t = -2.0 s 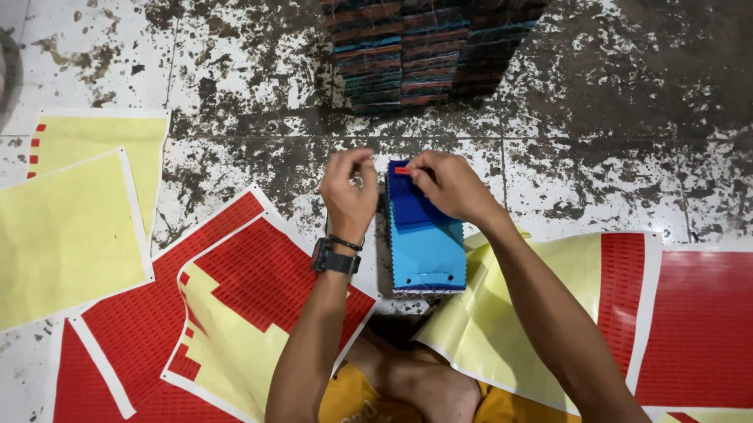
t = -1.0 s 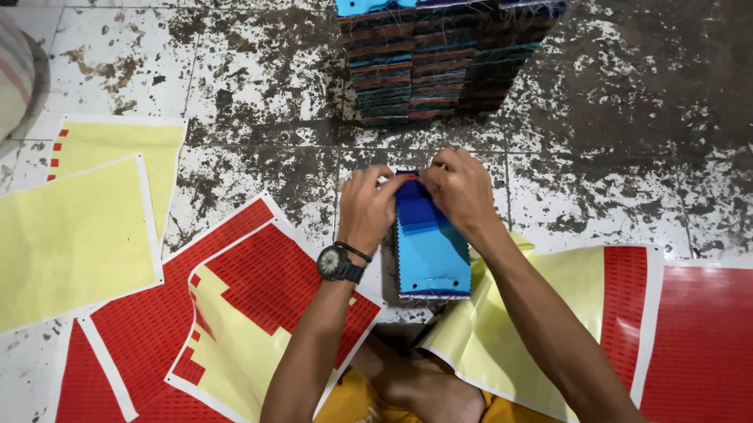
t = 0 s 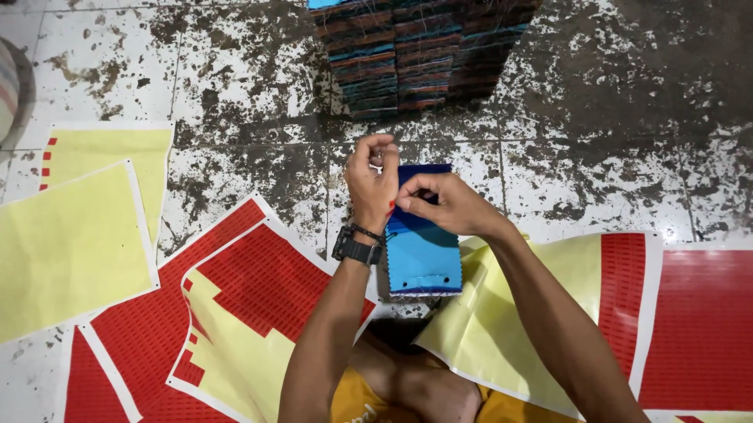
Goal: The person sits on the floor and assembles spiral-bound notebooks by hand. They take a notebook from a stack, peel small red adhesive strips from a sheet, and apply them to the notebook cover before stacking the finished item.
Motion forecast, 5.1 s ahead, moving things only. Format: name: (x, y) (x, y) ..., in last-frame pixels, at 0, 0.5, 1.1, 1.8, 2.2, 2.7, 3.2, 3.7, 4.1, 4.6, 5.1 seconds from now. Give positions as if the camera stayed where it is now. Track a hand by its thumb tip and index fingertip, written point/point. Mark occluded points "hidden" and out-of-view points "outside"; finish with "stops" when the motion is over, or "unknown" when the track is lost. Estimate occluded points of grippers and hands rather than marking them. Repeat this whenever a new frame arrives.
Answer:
small red sticker: (392, 204) (395, 176) (393, 175) hidden hidden hidden hidden hidden hidden hidden hidden
small red sticker: (388, 214) hidden hidden (385, 210) (392, 200) (394, 174) (393, 172) hidden hidden hidden hidden
left hand: (393, 146)/(391, 139) (362, 168)/(370, 164) (371, 182)/(389, 179) (377, 142)/(391, 140) (368, 137)/(375, 132) (365, 175)/(377, 175) (371, 180)/(389, 178) (375, 178)/(393, 175) (380, 181)/(393, 185) (378, 173)/(389, 192) (368, 175)/(389, 189)
right hand: (397, 206)/(393, 204) (404, 181)/(402, 181) (411, 174)/(411, 159) (396, 209)/(389, 204) (400, 204)/(395, 202) (402, 177)/(400, 175) (414, 176)/(410, 156) (422, 198)/(426, 197) (423, 231)/(406, 192) (425, 201)/(409, 175) (423, 201)/(414, 188)

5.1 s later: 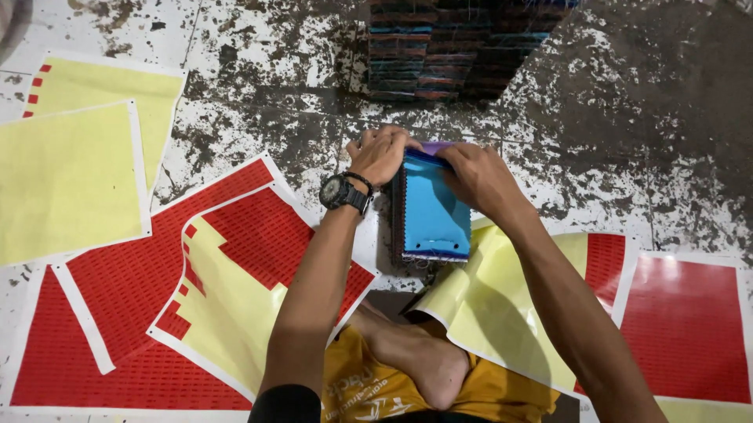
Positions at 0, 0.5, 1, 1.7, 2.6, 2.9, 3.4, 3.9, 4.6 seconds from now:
curled yellow backing sheet with red stickers: (527, 301) (527, 301) (527, 301) (523, 284) (535, 283) (538, 283) (536, 281) (552, 281) (552, 279)
small red sticker: hidden hidden hidden hidden hidden hidden hidden (593, 298) (586, 283)
left hand: (403, 134)/(415, 154) (416, 147)/(423, 154) (431, 165)/(438, 153) (566, 354)/(587, 327) (581, 341)/(586, 338) (583, 343)/(593, 312) (579, 338)/(577, 303) (591, 340)/(584, 296) (587, 333)/(585, 288)
right hand: (442, 171)/(437, 157) (442, 261)/(436, 252) (467, 278)/(471, 253) (576, 353)/(592, 349) (578, 340)/(589, 342) (579, 343)/(586, 346) (577, 335)/(590, 339) (594, 349)/(593, 344) (589, 334)/(597, 335)

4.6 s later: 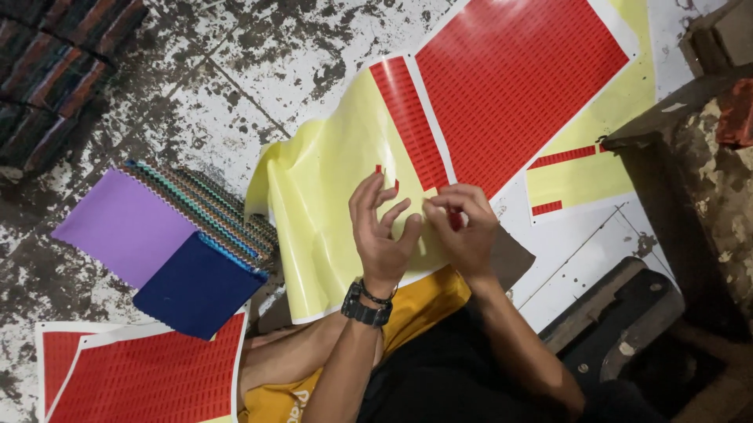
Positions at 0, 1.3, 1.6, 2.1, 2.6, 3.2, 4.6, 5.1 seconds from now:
curled yellow backing sheet with red stickers: (349, 195) (345, 198) (343, 195) (341, 196) (346, 194) (373, 188) stops
small red sticker: (378, 169) (352, 175) (352, 174) (347, 171) (352, 176) (209, 210) (65, 240) (69, 238)
small red sticker: (397, 186) (359, 166) (360, 166) (359, 165) (360, 170) (230, 196) hidden hidden
small red sticker: hidden (387, 188) (387, 189) (387, 187) (386, 191) (269, 203) hidden hidden
small red sticker: hidden (406, 201) (405, 201) (404, 196) (402, 199) (291, 209) hidden hidden
small red sticker: hidden (373, 247) (367, 247) (370, 242) (371, 246) (268, 272) hidden hidden
small red sticker: hidden hidden hidden (375, 259) (375, 263) (283, 288) hidden hidden
left hand: (417, 214)/(380, 176) (348, 206)/(349, 175) (341, 209)/(348, 175) (335, 207)/(345, 174) (340, 209)/(348, 174) (204, 252)/(214, 208) (69, 276)/(68, 262) (77, 262)/(76, 247)
right hand: (425, 205)/(433, 198) (419, 184)/(433, 177) (425, 184)/(433, 181) (403, 214)/(412, 197) (418, 176)/(429, 172) (289, 307)/(309, 268) (78, 234)/(82, 234) (107, 220)/(93, 204)

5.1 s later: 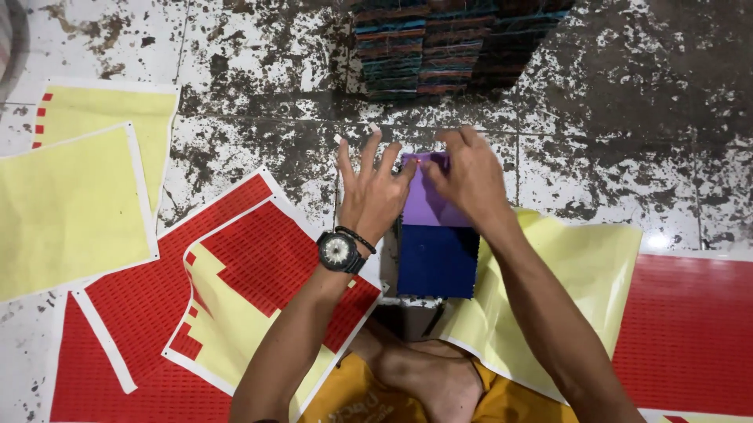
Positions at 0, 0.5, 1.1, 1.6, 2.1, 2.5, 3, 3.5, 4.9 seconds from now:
small red sticker: hidden (399, 149) (412, 166) (416, 162) (420, 161) hidden hidden hidden hidden
small red sticker: hidden (386, 217) hidden hidden hidden (378, 213) (380, 215) hidden (366, 199)
small red sticker: hidden (378, 224) (380, 227) (375, 225) (371, 223) (367, 221) (368, 222) hidden (358, 209)
left hand: (402, 176)/(410, 168) (387, 172)/(398, 140) (394, 180)/(407, 146) (383, 177)/(402, 164) (396, 171)/(409, 164) (381, 173)/(391, 149) (400, 180)/(411, 150) (385, 173)/(405, 162) (373, 155)/(379, 141)
right hand: (431, 169)/(435, 155) (437, 181)/(441, 184) (423, 173)/(419, 169) (424, 169)/(421, 168) (436, 166)/(435, 151) (438, 188)/(439, 187) (427, 176)/(423, 174) (421, 169)/(418, 168) (436, 165)/(443, 173)

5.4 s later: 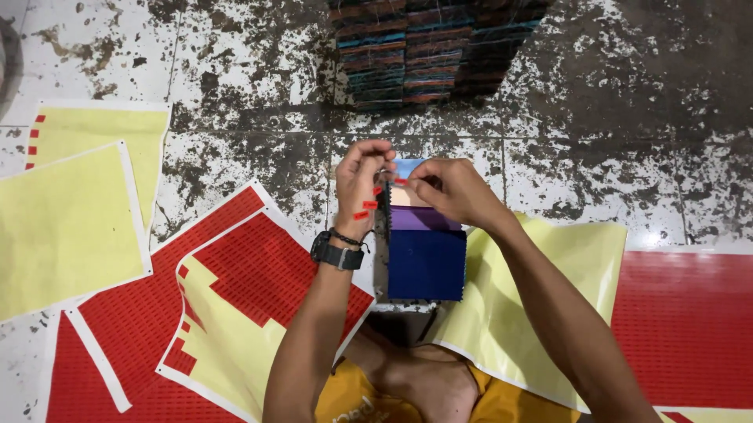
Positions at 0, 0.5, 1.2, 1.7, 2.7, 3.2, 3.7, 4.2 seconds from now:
small red sticker: (376, 192) hidden hidden (397, 198) (401, 168) (403, 170) (405, 172) hidden
small red sticker: (369, 204) (369, 207) (368, 210) hidden hidden hidden (373, 213) (394, 198)
small red sticker: (360, 215) (360, 217) (360, 219) (390, 208) hidden hidden (366, 221) (387, 208)
left hand: (379, 157)/(388, 145) (372, 177)/(389, 173) (362, 176)/(380, 159) (400, 143)/(412, 141) (385, 177)/(395, 174) (381, 177)/(399, 172) (373, 172)/(385, 159) (391, 142)/(405, 141)
right hand: (414, 188)/(410, 184) (410, 174)/(410, 174) (417, 165)/(420, 171) (411, 191)/(403, 188) (406, 177)/(404, 174) (419, 176)/(421, 163) (430, 176)/(436, 182) (406, 201)/(400, 197)

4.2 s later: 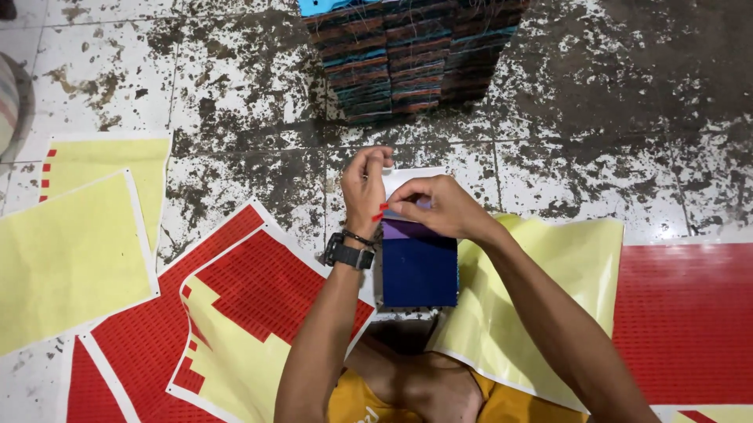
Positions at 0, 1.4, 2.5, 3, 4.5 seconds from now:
small red sticker: (384, 207) (399, 176) hidden hidden hidden
small red sticker: (376, 217) hidden (392, 182) hidden hidden
left hand: (376, 153)/(390, 151) (368, 183)/(386, 178) (349, 159)/(355, 152) (368, 180)/(387, 182) (372, 165)/(390, 181)
right hand: (393, 209)/(387, 206) (407, 177)/(411, 180) (405, 191)/(401, 189) (399, 186)/(398, 182) (415, 206)/(406, 183)

